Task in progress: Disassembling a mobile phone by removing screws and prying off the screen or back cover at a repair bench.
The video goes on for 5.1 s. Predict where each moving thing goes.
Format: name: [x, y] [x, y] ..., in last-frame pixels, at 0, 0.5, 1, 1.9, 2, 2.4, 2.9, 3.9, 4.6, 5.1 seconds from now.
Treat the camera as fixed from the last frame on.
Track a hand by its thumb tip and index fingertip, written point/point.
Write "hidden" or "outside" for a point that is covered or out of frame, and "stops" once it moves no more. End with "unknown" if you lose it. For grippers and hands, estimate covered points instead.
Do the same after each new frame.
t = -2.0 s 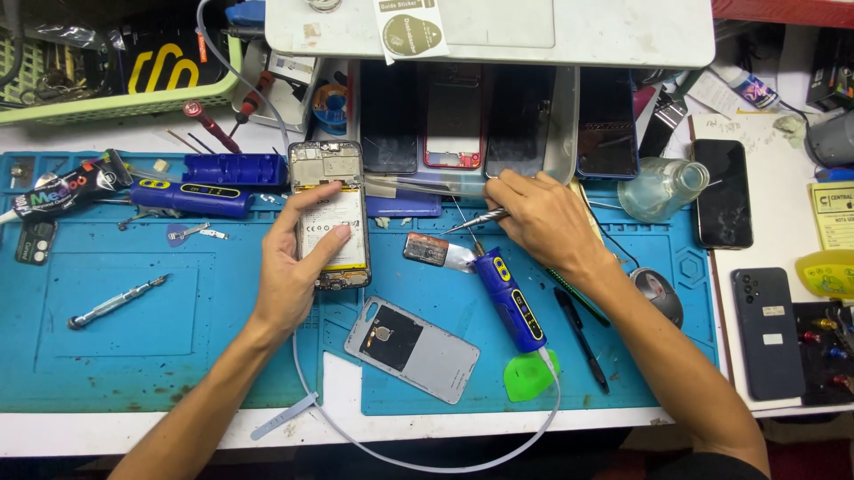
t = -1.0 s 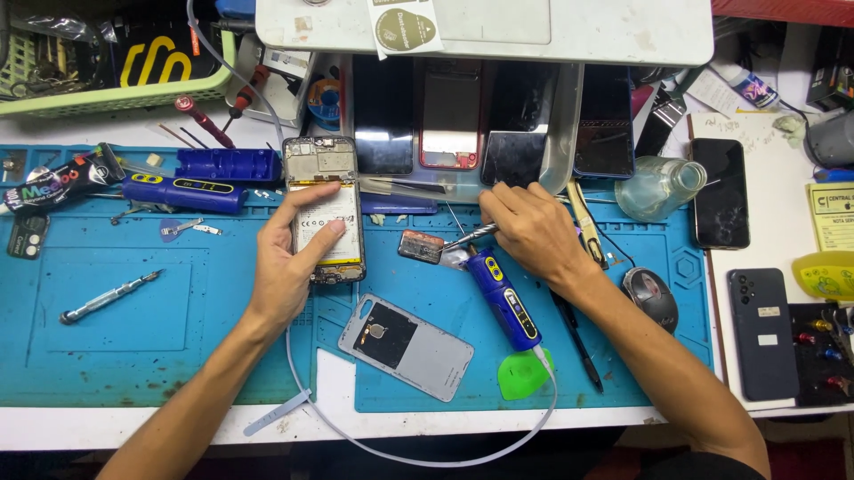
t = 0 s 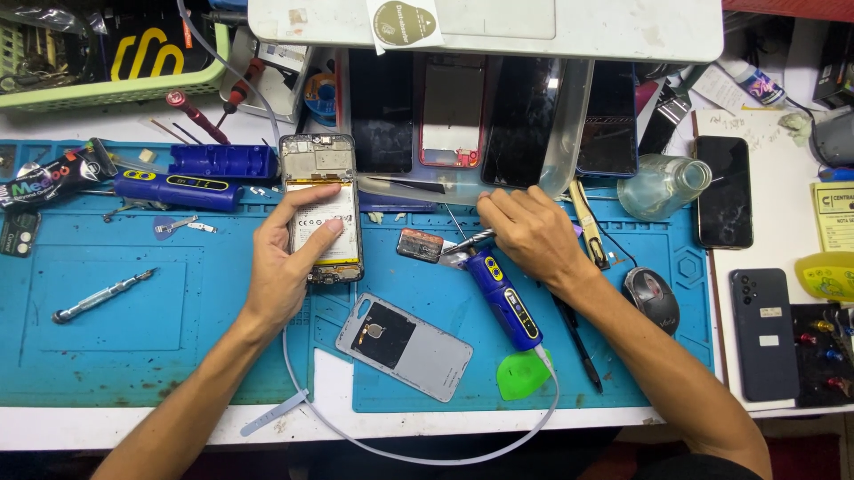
opened phone with exposed battery: [320, 209] [322, 210] [324, 214] [334, 227] [335, 226] [333, 221] [337, 222] [343, 226] [343, 230] [358, 248]
slim silver precision hand tool: [475, 240] [478, 223] [436, 187] [510, 193] [507, 211] [512, 252] [545, 210] [595, 239] [576, 210] [576, 212]
small purple tube in a clear bag: hidden hidden hidden hidden hidden hidden [542, 225] [564, 214] [561, 193] [555, 212]
left hand: [337, 221]/[335, 183] [338, 222]/[338, 185] [341, 224]/[340, 188] [351, 234]/[352, 200] [353, 234]/[354, 200] [350, 231]/[351, 197] [350, 233]/[356, 202] [356, 233]/[361, 203] [355, 237]/[360, 207] [371, 256]/[378, 228]
right hand: [499, 210]/[488, 214] [496, 197]/[491, 200] [457, 195]/[448, 195] [506, 210]/[505, 195] [502, 227]/[505, 214] [502, 267]/[492, 234] [543, 218]/[543, 210] [590, 253]/[582, 209] [555, 208]/[567, 194] [549, 213]/[555, 201]

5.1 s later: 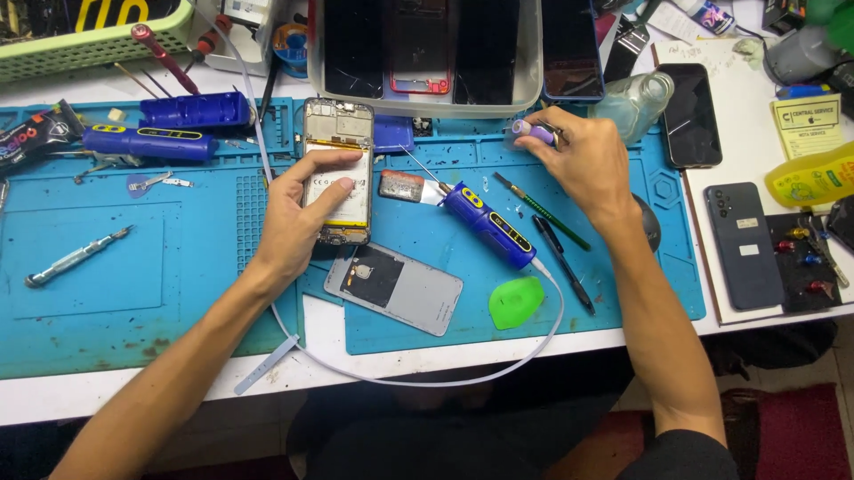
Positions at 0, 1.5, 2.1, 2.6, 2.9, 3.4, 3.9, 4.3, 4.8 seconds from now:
opened phone with exposed battery: [338, 171] [345, 178] [342, 159] [343, 161] [342, 163] [344, 174] [335, 173] [322, 158] [281, 152]
slim silver precision hand tool: [551, 132] [533, 139] [504, 161] [473, 161] [466, 174] [456, 190] [477, 158] [476, 169] [464, 175]
left hand: [352, 179]/[357, 150] [353, 198]/[303, 111] [347, 182]/[315, 126] [346, 184]/[314, 127] [345, 185]/[317, 130] [345, 191]/[330, 135] [336, 186]/[321, 142] [321, 174]/[300, 128] [270, 164]/[273, 118]
right hand: [525, 138]/[530, 124] [518, 140]/[526, 139] [485, 171]/[485, 151] [479, 172]/[464, 150] [470, 182]/[465, 165] [458, 196]/[451, 182] [484, 165]/[492, 159] [481, 181]/[475, 157] [464, 187]/[465, 161]

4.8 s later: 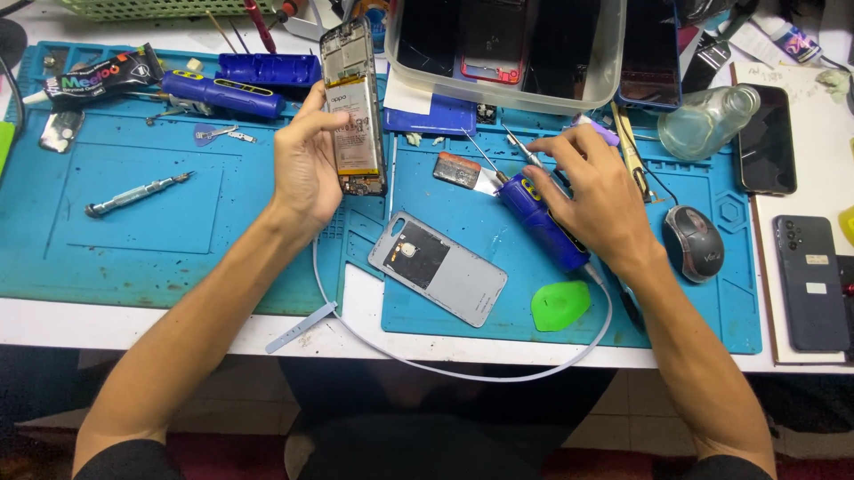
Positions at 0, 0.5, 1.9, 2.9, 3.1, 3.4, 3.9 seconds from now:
opened phone with exposed battery: [352, 109] [304, 100] [426, 171] [408, 157] [397, 145] [371, 126] [338, 116]
left hand: [342, 117]/[349, 76] [259, 63]/[355, 64] [413, 161]/[400, 134] [397, 144]/[393, 119] [383, 132]/[381, 107] [342, 93]/[366, 101] [303, 78]/[381, 78]
right hand: [527, 171]/[532, 145] [435, 322]/[425, 241] [450, 246]/[448, 229] [522, 66]/[527, 71] [512, 52]/[515, 55] [478, 102]/[490, 93] [432, 301]/[435, 232]

